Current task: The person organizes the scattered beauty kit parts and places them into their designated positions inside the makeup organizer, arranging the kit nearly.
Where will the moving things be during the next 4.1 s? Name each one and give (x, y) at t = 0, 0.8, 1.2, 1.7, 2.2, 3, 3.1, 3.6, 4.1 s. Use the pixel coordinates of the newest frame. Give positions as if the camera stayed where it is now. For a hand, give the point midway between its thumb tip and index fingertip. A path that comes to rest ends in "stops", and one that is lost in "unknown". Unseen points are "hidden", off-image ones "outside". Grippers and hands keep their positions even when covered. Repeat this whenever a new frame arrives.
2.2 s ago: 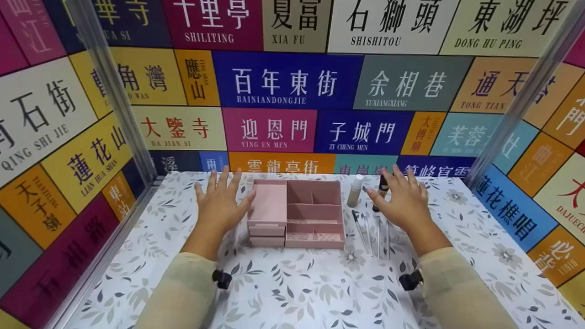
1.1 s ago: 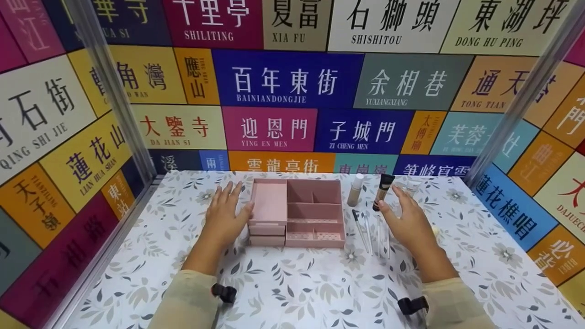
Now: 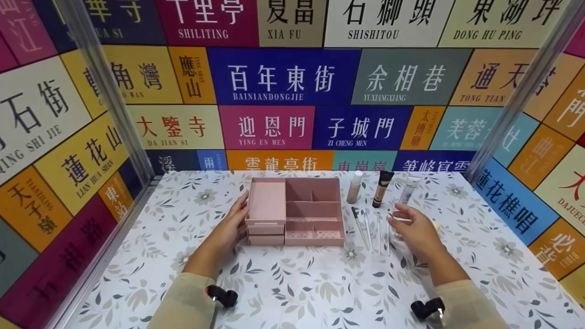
slim white makeup brush: (388, 236) (388, 236) (391, 235) (394, 234) (392, 230) (379, 225) (377, 225) (359, 221) (322, 208)
right hand: (395, 205) (393, 224) (394, 227) (396, 228) (395, 219) (382, 212) (380, 211) (365, 211) (326, 200)

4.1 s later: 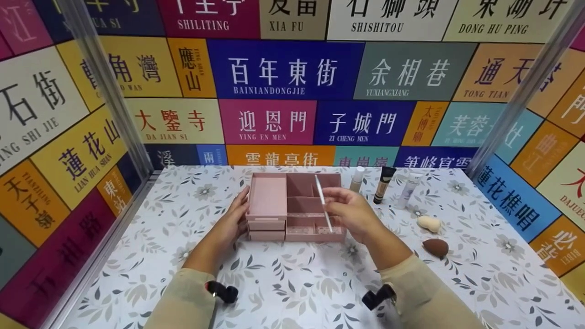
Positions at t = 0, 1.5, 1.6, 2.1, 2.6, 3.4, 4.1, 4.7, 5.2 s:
slim white makeup brush: (324, 204) (258, 188) (257, 189) (255, 195) stops
right hand: (328, 195) (264, 177) (263, 178) (260, 187) (262, 185) (286, 190) (346, 195) (386, 195) (389, 203)

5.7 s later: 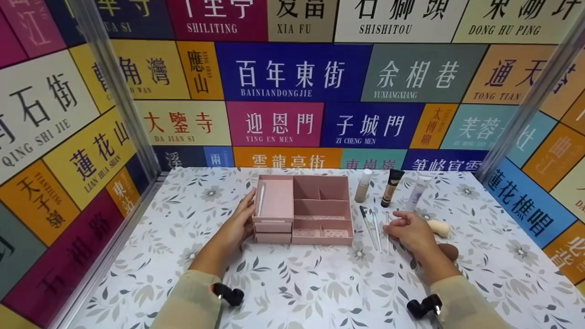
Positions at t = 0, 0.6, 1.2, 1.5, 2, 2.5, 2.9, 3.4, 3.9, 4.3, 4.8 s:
slim pale pink makeup brush: (388, 235) (388, 235) (393, 234) (394, 235) (395, 232) (394, 225) (389, 219) (375, 215) (351, 212) (329, 205) (299, 197)
right hand: (392, 216) (393, 221) (396, 222) (397, 224) (399, 218) (398, 209) (393, 205) (381, 202) (357, 200) (334, 192) (305, 183)

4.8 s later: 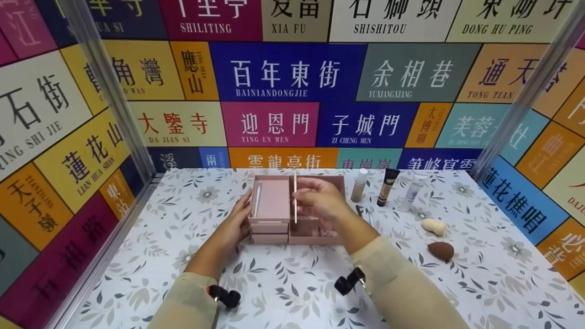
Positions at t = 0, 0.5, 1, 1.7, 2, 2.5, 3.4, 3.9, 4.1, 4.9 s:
slim pale pink makeup brush: (295, 197) (281, 190) (269, 191) (268, 192) (267, 193) (265, 199) stops
right hand: (301, 183) (286, 174) (276, 176) (273, 183) (273, 183) (274, 183) (309, 189) (362, 194) (376, 194) (380, 205)

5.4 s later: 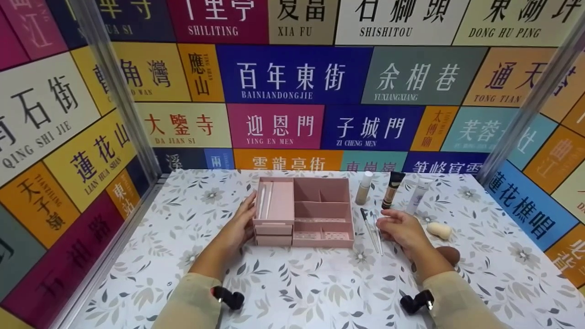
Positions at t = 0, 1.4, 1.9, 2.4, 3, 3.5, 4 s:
thicker white makeup brush: (378, 232) (380, 232) (381, 233) (385, 231) (389, 225) (382, 217) (373, 212)
right hand: (384, 212) (382, 223) (384, 222) (387, 220) (389, 209) (386, 201) (378, 198)

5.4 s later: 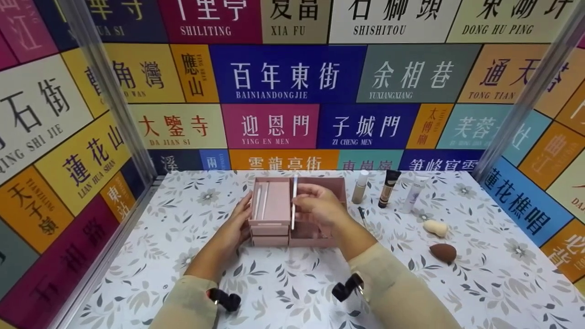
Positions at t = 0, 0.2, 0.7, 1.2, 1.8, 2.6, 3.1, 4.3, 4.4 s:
thicker white makeup brush: (294, 202) (289, 198) (281, 192) (278, 194) (278, 200) stops
right hand: (299, 189) (294, 184) (286, 180) (282, 182) (286, 180) (334, 188) (372, 190) (374, 211) (373, 213)

